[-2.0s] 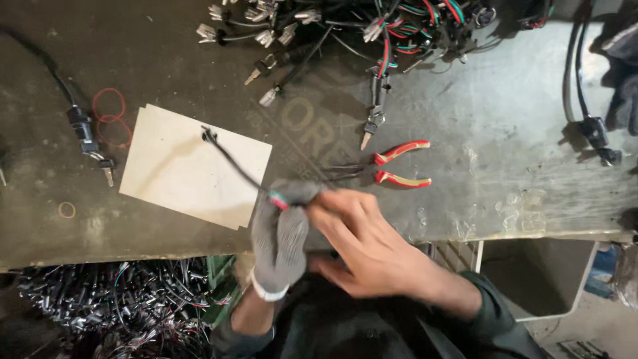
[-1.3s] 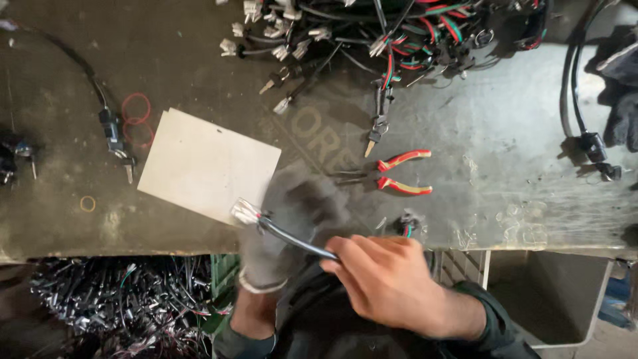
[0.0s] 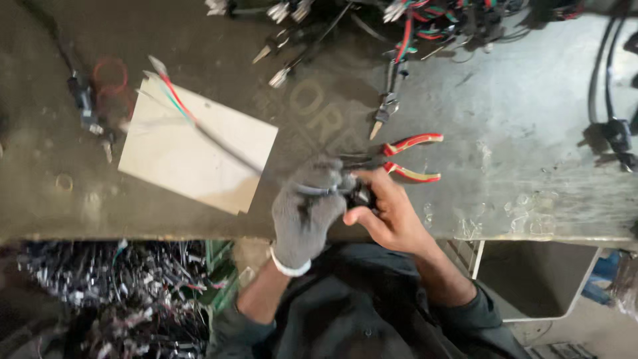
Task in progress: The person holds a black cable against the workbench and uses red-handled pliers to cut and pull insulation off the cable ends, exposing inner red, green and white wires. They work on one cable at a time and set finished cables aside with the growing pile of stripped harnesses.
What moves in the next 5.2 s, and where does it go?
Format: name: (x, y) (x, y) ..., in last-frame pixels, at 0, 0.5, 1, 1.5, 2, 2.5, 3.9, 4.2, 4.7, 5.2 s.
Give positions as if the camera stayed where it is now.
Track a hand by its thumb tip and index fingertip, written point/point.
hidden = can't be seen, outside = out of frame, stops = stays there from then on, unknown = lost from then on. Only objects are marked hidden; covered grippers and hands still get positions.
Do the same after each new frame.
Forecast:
red-handled pliers: (391, 160) (391, 160) (391, 160) (391, 160) (391, 160) (391, 200) (372, 221) (375, 218) (359, 191) (384, 161)
black key-switch cable harness: (274, 182) (296, 174) (341, 151) (330, 241) (291, 135) (393, 165) (382, 171) (403, 223) (340, 153) (109, 87)
left hand: (340, 201)/(333, 181) (361, 220)/(344, 188) (363, 211)/(354, 178) (364, 261)/(370, 240) (314, 187)/(323, 166) (343, 227)/(354, 194) (344, 218)/(338, 185) (350, 262)/(365, 209) (307, 209)/(272, 166) (277, 185)/(239, 150)
right hand: (356, 217)/(353, 187) (365, 213)/(362, 188) (368, 206)/(357, 199) (365, 253)/(354, 244) (358, 207)/(379, 158) (379, 201)/(377, 189) (361, 223)/(375, 204) (350, 218)/(363, 204) (349, 208)/(369, 174) (485, 30)/outside

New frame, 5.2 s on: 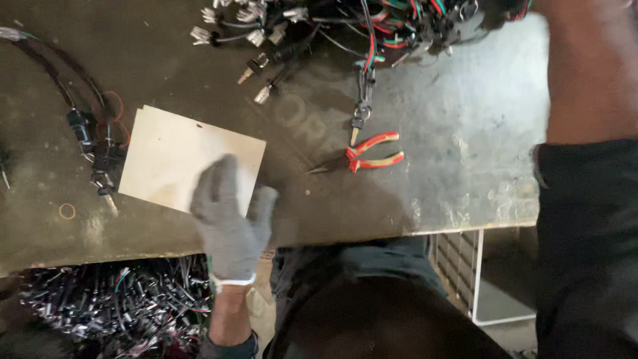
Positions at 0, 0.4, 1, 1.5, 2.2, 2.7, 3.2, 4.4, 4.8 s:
black key-switch cable harness: hidden (448, 145) (377, 190) (301, 203) (428, 196) (248, 200) (280, 175) (296, 149) (284, 138)
left hand: (267, 193)/(228, 162) (383, 220)/(365, 169) (336, 214)/(344, 199) (297, 210)/(315, 207) (375, 222)/(359, 205) (327, 200)/(307, 181) (342, 210)/(322, 179) (330, 202)/(333, 183) (295, 200)/(302, 186)
right hand: (439, 33)/(462, 1) (625, 13)/(541, 10) (377, 205)/(345, 212) (331, 223)/(336, 206) (579, 133)/(539, 128) (346, 208)/(342, 186) (360, 206)/(346, 182) (341, 197)/(338, 178) (357, 182)/(371, 146)

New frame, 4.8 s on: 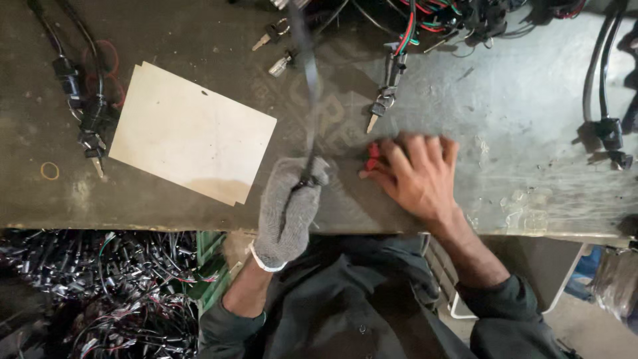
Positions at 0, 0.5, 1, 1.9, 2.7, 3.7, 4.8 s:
red-handled pliers: (374, 158) (368, 195) (364, 199) (365, 211) (358, 193) (376, 150) (376, 150)
black key-switch cable harness: (312, 130) (420, 181) (380, 151) (383, 156) (391, 143) (121, 80) (121, 80)
black key-switch cable harness: (404, 44) (404, 44) (404, 44) (404, 44) (404, 44) (390, 176) (447, 266)
left hand: (304, 191)/(313, 176) (340, 225)/(343, 179) (349, 228)/(330, 173) (347, 217)/(332, 174) (336, 209)/(314, 161) (341, 203)/(352, 209) (408, 284)/(413, 273)
right hand: (366, 175)/(387, 140) (352, 197)/(369, 184) (354, 197)/(358, 178) (356, 215)/(368, 196) (356, 194)/(361, 174) (392, 170)/(372, 169) outside/(561, 267)

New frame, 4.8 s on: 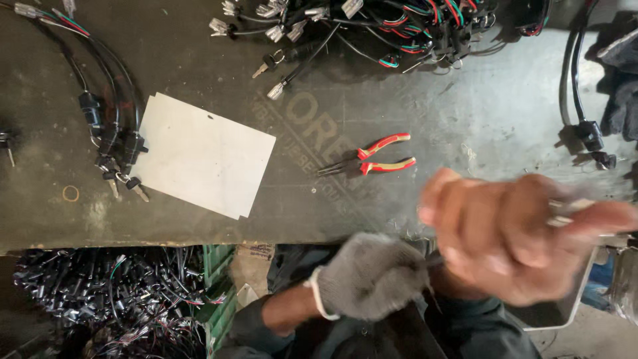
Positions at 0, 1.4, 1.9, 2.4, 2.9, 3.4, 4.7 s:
red-handled pliers: (366, 161) (366, 161) (366, 161) (366, 161) (366, 161) (430, 172) (369, 212)
black key-switch cable harness: (435, 257) (308, 160) (320, 160) (303, 219) (309, 138) (380, 151) (374, 159)
left hand: (404, 281)/(408, 271) (343, 212)/(334, 173) (359, 219)/(352, 176) (352, 240)/(357, 219) (324, 191)/(326, 168) (358, 221)/(363, 193) (343, 219)/(327, 185)
right hand: (632, 204)/(536, 250) (360, 207)/(352, 182) (356, 213)/(356, 216) (362, 238)/(344, 232) (338, 215)/(358, 164) (402, 181)/(394, 170) (365, 210)/(379, 201)

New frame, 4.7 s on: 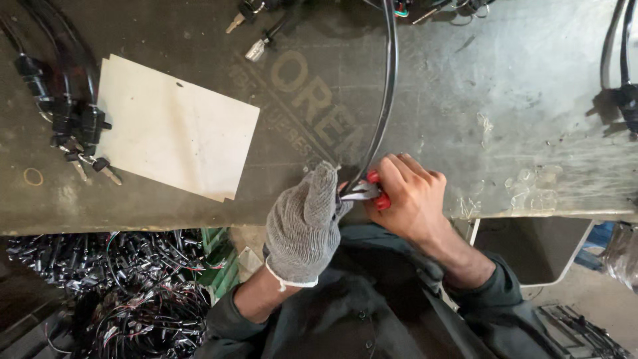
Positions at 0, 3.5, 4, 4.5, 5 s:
red-handled pliers: (371, 191) (382, 125) stops
black key-switch cable harness: (379, 135) (118, 85) stops
bunch of black cable harnesses: hidden outside outside (396, 19) (336, 65)
left hand: (342, 201)/(323, 167) (334, 163)/(321, 129) (338, 163)/(323, 128) (337, 162)/(325, 123) (335, 168)/(322, 136)
right hand: (366, 187)/(382, 179) outside outside unknown

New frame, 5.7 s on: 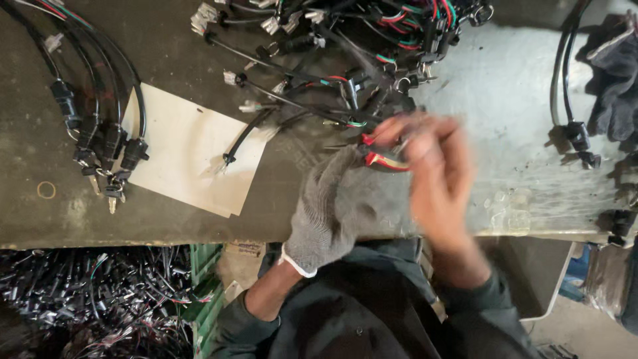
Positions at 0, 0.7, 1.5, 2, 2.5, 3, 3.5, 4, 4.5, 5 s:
red-handled pliers: (375, 152) (375, 152) (375, 152) (375, 152) (375, 152) (375, 152) (375, 152) (375, 152) (386, 146) (353, 201)
black key-switch cable harness: (397, 115) (321, 230) (426, 268) (331, 136) (270, 207) (278, 213) (295, 230) (290, 149) (317, 138) (362, 160)
left hand: (366, 213)/(346, 163) (334, 202)/(349, 194) (405, 288)/(404, 284) (324, 194)/(336, 180) (341, 213)/(326, 196) (340, 210)/(333, 183) (341, 251)/(348, 229) (323, 198)/(328, 174) (309, 205)/(320, 193) (312, 225)/(315, 189)
right hand: (412, 145)/(404, 145) (336, 259)/(321, 250) (611, 217)/(512, 273) (367, 186)/(358, 147) (353, 205)/(346, 187) (351, 210)/(340, 202) (339, 242)/(331, 232) (333, 215)/(347, 178) (374, 168)/(390, 138) (349, 197)/(335, 171)

